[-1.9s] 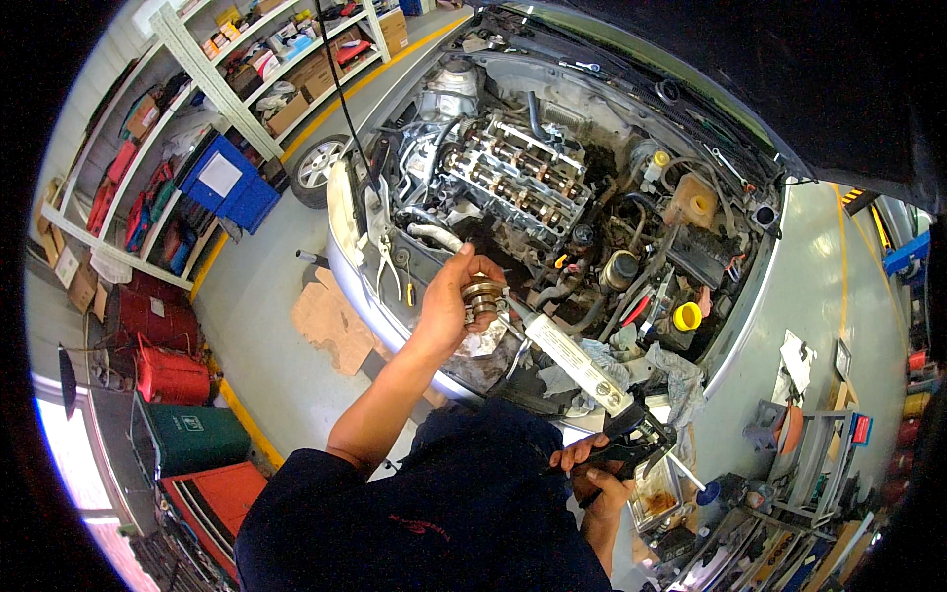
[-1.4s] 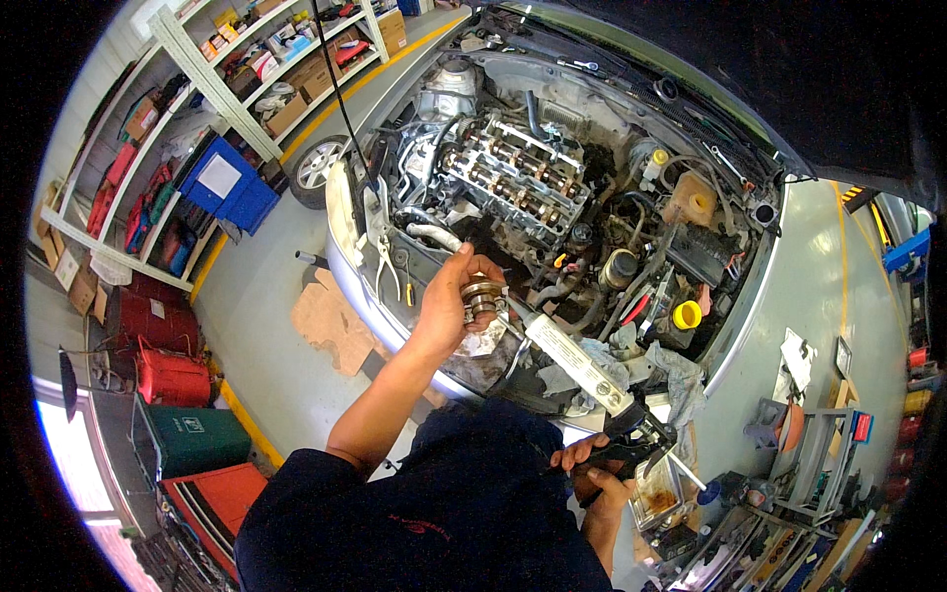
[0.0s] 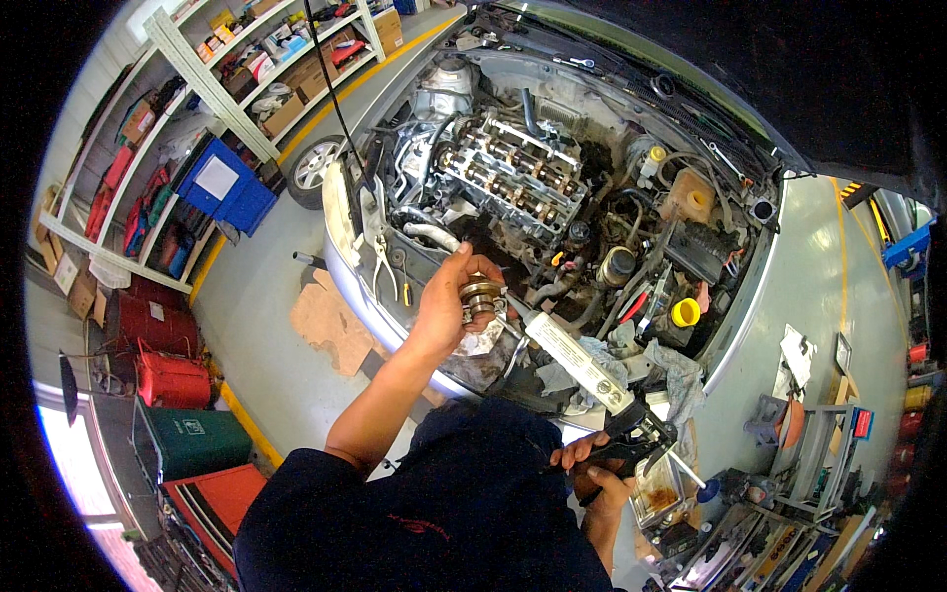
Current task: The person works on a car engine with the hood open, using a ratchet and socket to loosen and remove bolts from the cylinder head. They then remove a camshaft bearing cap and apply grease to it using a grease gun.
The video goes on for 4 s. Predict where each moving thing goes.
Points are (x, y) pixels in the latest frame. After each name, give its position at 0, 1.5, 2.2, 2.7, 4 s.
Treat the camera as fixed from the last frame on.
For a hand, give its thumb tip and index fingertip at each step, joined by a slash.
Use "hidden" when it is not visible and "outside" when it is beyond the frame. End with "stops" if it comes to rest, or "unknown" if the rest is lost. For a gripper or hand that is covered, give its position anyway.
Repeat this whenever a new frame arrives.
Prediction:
caulking gun with white sealant tube: (608, 392) (609, 392) (611, 391) (611, 391) (636, 392)
left hand: (461, 242)/(497, 281) (460, 245)/(498, 283) (464, 243)/(500, 282) (461, 244)/(499, 282) (464, 286)/(501, 266)
right hand: (592, 475)/(597, 440) (592, 475)/(597, 441) (596, 469)/(599, 443) (598, 466)/(599, 441) (611, 469)/(621, 434)

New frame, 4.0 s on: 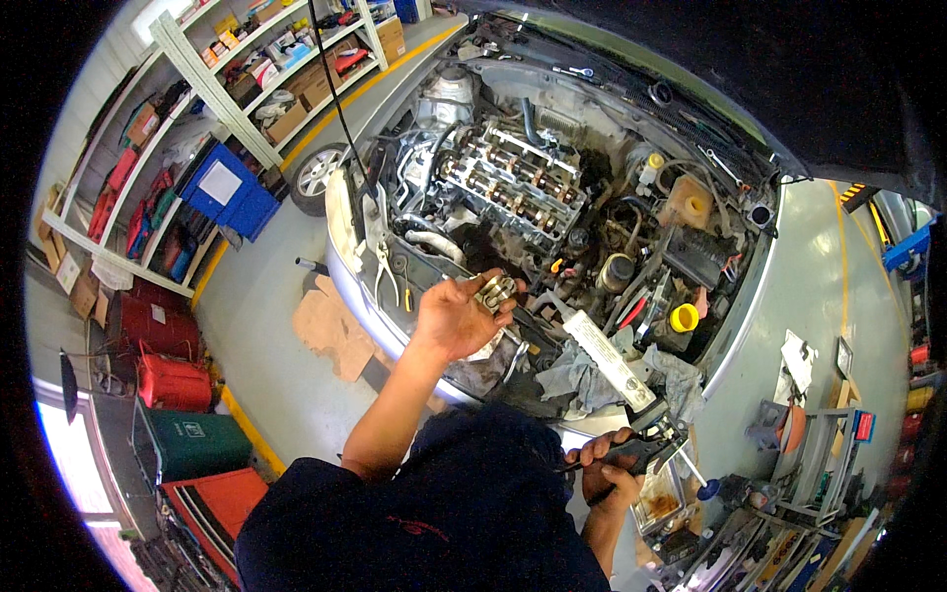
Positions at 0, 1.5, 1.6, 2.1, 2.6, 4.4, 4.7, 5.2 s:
caulking gun with white sealant tube: (633, 394) (667, 387) (670, 385) (671, 382) (644, 383) (602, 374) stops
metal camshaft bearing cap: (496, 293) (470, 306) (472, 300) (480, 266) (478, 264) (503, 283) stops
left hand: (465, 290)/(501, 271) (473, 327)/(460, 292) (476, 322)/(463, 291) (471, 286)/(462, 260) (449, 268)/(467, 262) (470, 284)/(490, 274) stops
right hand: (610, 470)/(619, 435) (640, 463)/(648, 427) (641, 463)/(650, 427) (641, 462)/(652, 424) (619, 466)/(626, 426) (596, 455)/(596, 423) stops

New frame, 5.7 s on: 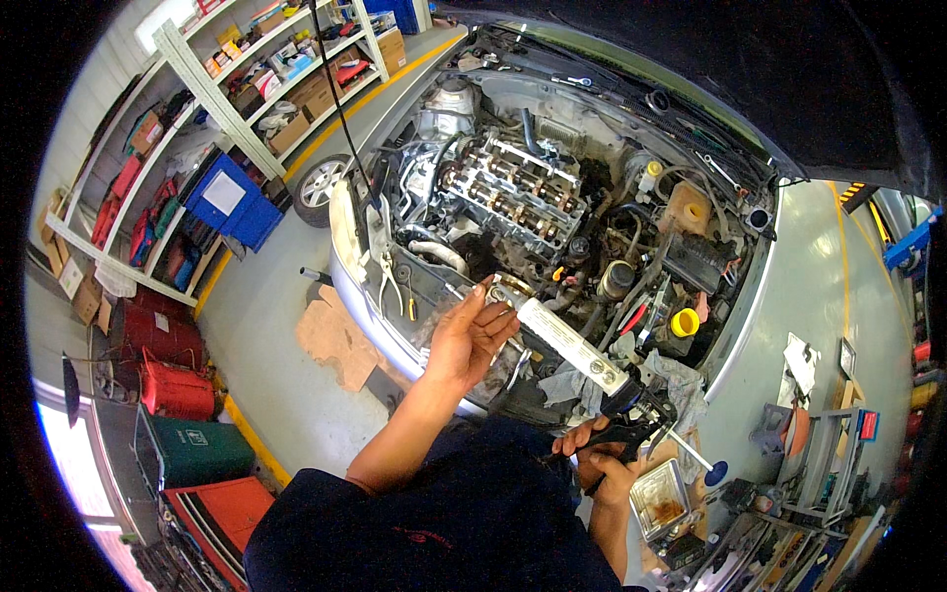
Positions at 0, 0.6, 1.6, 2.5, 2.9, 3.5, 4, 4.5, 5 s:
caulking gun with white sealant tube: (607, 376) (610, 375) (610, 372) (613, 372) (613, 371) (616, 371) (618, 375) (699, 378) (707, 405)
right hand: (597, 457)/(600, 424) (599, 456)/(603, 423) (599, 455)/(603, 422) (601, 454)/(604, 423) (601, 455)/(605, 422) (603, 456)/(607, 422) (600, 453)/(606, 422) (691, 445)/(661, 404) (691, 445)/(687, 413)

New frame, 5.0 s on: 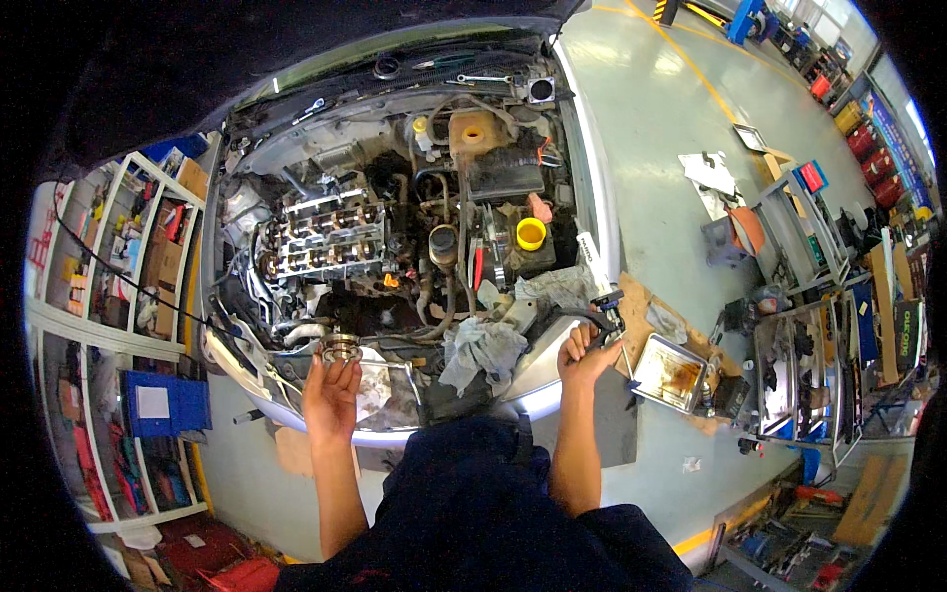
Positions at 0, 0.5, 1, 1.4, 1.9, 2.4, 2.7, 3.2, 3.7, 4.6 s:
caulking gun with white sealant tube: (602, 292) (586, 263) (593, 254) (593, 254) (593, 254) (593, 254) (593, 254) (593, 254) (593, 254) hidden
metal camshaft bearing cap: (339, 349) (318, 369) (330, 399) (278, 413) (245, 411) (239, 377) (251, 344) (274, 307) (313, 292) (329, 283)
left hand: (312, 360)/(325, 345) (292, 382)/(304, 367) (306, 415)/(316, 399) (282, 427)/(269, 407) (268, 424)/(224, 414) (253, 389)/(229, 386) (259, 362)/(237, 355) (265, 340)/(245, 322) (270, 306)/(264, 292) (300, 251)/(286, 247)
right hand: (623, 333)/(593, 310) (589, 275)/(566, 277) (580, 291)/(562, 299) (520, 331)/(518, 328) (293, 440)/(294, 423) (248, 392)/(256, 376) (257, 359)/(265, 339) (272, 318)/(283, 300) (306, 302)/(321, 282) (322, 293)/(338, 275)

